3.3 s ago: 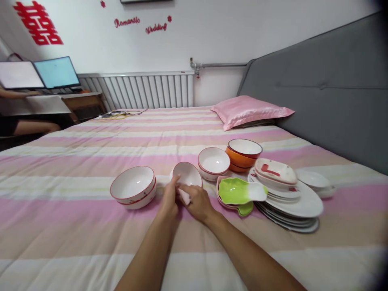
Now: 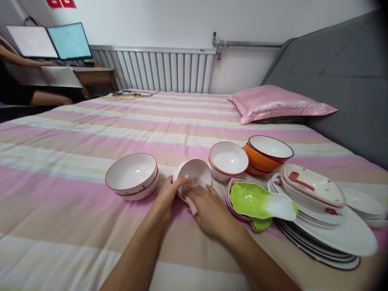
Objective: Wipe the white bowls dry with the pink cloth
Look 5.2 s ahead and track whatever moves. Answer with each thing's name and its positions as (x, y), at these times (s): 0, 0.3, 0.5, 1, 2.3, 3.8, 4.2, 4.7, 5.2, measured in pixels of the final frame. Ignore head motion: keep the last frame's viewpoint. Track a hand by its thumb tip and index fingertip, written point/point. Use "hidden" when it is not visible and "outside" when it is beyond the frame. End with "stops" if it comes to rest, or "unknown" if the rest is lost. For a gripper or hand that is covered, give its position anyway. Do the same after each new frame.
pink cloth: (190, 202) (192, 200) (192, 199) (197, 190) (195, 191) stops
stack of two red-rimmed white bowls: (132, 176) (132, 176) (132, 176) (132, 176) (132, 176) (132, 176) (129, 173) (137, 162) (151, 151)
right hand: (194, 208)/(181, 193) (199, 206)/(185, 191) (192, 200)/(181, 194) (184, 192)/(179, 184) (188, 192)/(182, 183) (187, 196)/(183, 181) (187, 196)/(183, 179) stops

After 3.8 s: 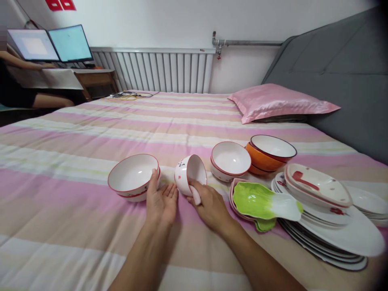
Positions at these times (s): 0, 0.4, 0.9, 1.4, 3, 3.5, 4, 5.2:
pink cloth: (195, 193) (196, 192) (196, 192) (196, 190) (195, 191) (186, 202) (191, 197) (199, 189)
stack of two red-rimmed white bowls: (134, 178) (131, 174) (139, 163) (153, 152) (165, 150) stops
left hand: (156, 171)/(166, 177) (151, 176)/(155, 177) (149, 179)/(144, 174) (154, 169)/(155, 164) (171, 159)/(169, 169) (186, 173)/(184, 178) unknown
right hand: (190, 197)/(186, 182) (190, 197)/(186, 180) (190, 197)/(187, 180) (191, 195)/(188, 178) (193, 193)/(186, 178) (183, 208)/(174, 193) (190, 200)/(182, 189) (192, 192)/(189, 180)

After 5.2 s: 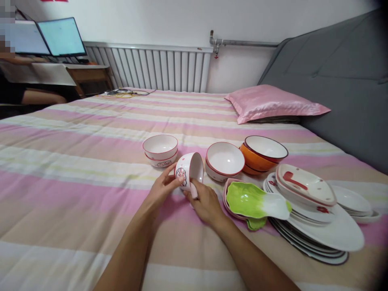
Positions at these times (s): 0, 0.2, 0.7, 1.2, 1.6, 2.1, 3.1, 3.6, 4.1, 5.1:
white bowl with cartoon print: (189, 171) (190, 172) (188, 177) (188, 176) (185, 176) (184, 179) (189, 179) (180, 179) (180, 186) (183, 192)
pink cloth: (193, 189) (196, 189) (191, 192) (185, 200) (187, 196) (188, 186) (193, 192) (199, 183) (193, 178) (189, 190)
left hand: (184, 176)/(181, 163) (188, 180)/(180, 163) (184, 178)/(179, 167) (187, 186)/(179, 167) (181, 187)/(175, 165) (175, 191)/(179, 165) (180, 195)/(183, 166) (175, 188)/(177, 166) (180, 191)/(182, 168) (182, 201)/(190, 177)
right hand: (186, 192)/(184, 180) (185, 189)/(182, 181) (178, 197)/(177, 177) (186, 203)/(179, 193) (194, 204)/(181, 189) (198, 193)/(186, 173) (183, 186)/(180, 185) (204, 174)/(203, 170) (189, 189)/(191, 163) (181, 194)/(180, 176)

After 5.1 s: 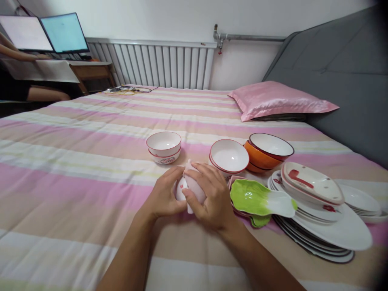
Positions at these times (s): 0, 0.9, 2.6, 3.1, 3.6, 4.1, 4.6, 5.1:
white bowl with cartoon print: (187, 188) (187, 183) (176, 187) (186, 186) (185, 191) (184, 191) (183, 189) (187, 184)
pink cloth: (194, 186) (205, 182) hidden (205, 178) (198, 181) (203, 176) (202, 179) (205, 177)
left hand: (186, 196)/(194, 173) (192, 200)/(188, 172) (180, 186)/(181, 169) (190, 196)/(190, 168) (195, 194)/(194, 171) (188, 187)/(189, 171) (183, 183)/(185, 170) (186, 194)/(187, 165)
right hand: (186, 190)/(185, 172) (209, 168)/(199, 163) unknown

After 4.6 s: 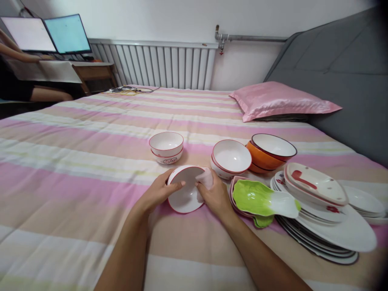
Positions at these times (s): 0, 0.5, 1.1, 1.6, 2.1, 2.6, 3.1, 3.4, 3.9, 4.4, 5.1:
pink cloth: (205, 179) (209, 177) (193, 185) (204, 176) (203, 179) (202, 188) (195, 190) (193, 181) (202, 183) (203, 185) (209, 180)
left hand: (186, 182)/(187, 169) (190, 193)/(190, 165) (196, 198)/(195, 175) (194, 193)/(190, 167) (193, 191)/(190, 168) (191, 192)/(189, 170) (192, 194)/(188, 173) (193, 194)/(189, 173) (189, 189)/(186, 174) (183, 182)/(182, 172) (186, 191)/(186, 169)
right hand: (199, 183)/(201, 168) (212, 181)/(204, 165) (198, 190)/(185, 176) (203, 183)/(197, 165) (196, 188)/(199, 162) (198, 202)/(191, 178) (198, 192)/(186, 175) (197, 194)/(183, 179) (200, 189)/(190, 171) (198, 181)/(194, 169) (207, 182)/(200, 168)

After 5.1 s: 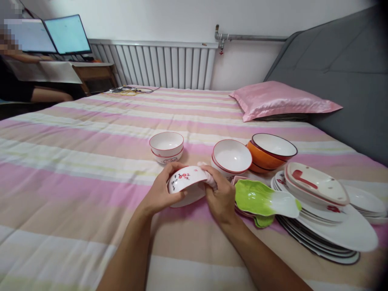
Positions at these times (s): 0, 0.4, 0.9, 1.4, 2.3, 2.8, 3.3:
pink cloth: (209, 179) (197, 180) (208, 177) (208, 179) (201, 182) (206, 180) (211, 179)
left hand: (186, 191)/(186, 169) (196, 194)/(192, 167) (193, 189)/(189, 168) (194, 188)/(189, 168) (188, 192)/(191, 172) (187, 194)/(193, 170) (186, 194)/(192, 168)
right hand: (208, 181)/(200, 168) (204, 184)/(189, 177) (206, 181)/(199, 166) (204, 181)/(202, 169) (205, 185)/(192, 175) (206, 184)/(197, 171) (204, 181)/(201, 167)

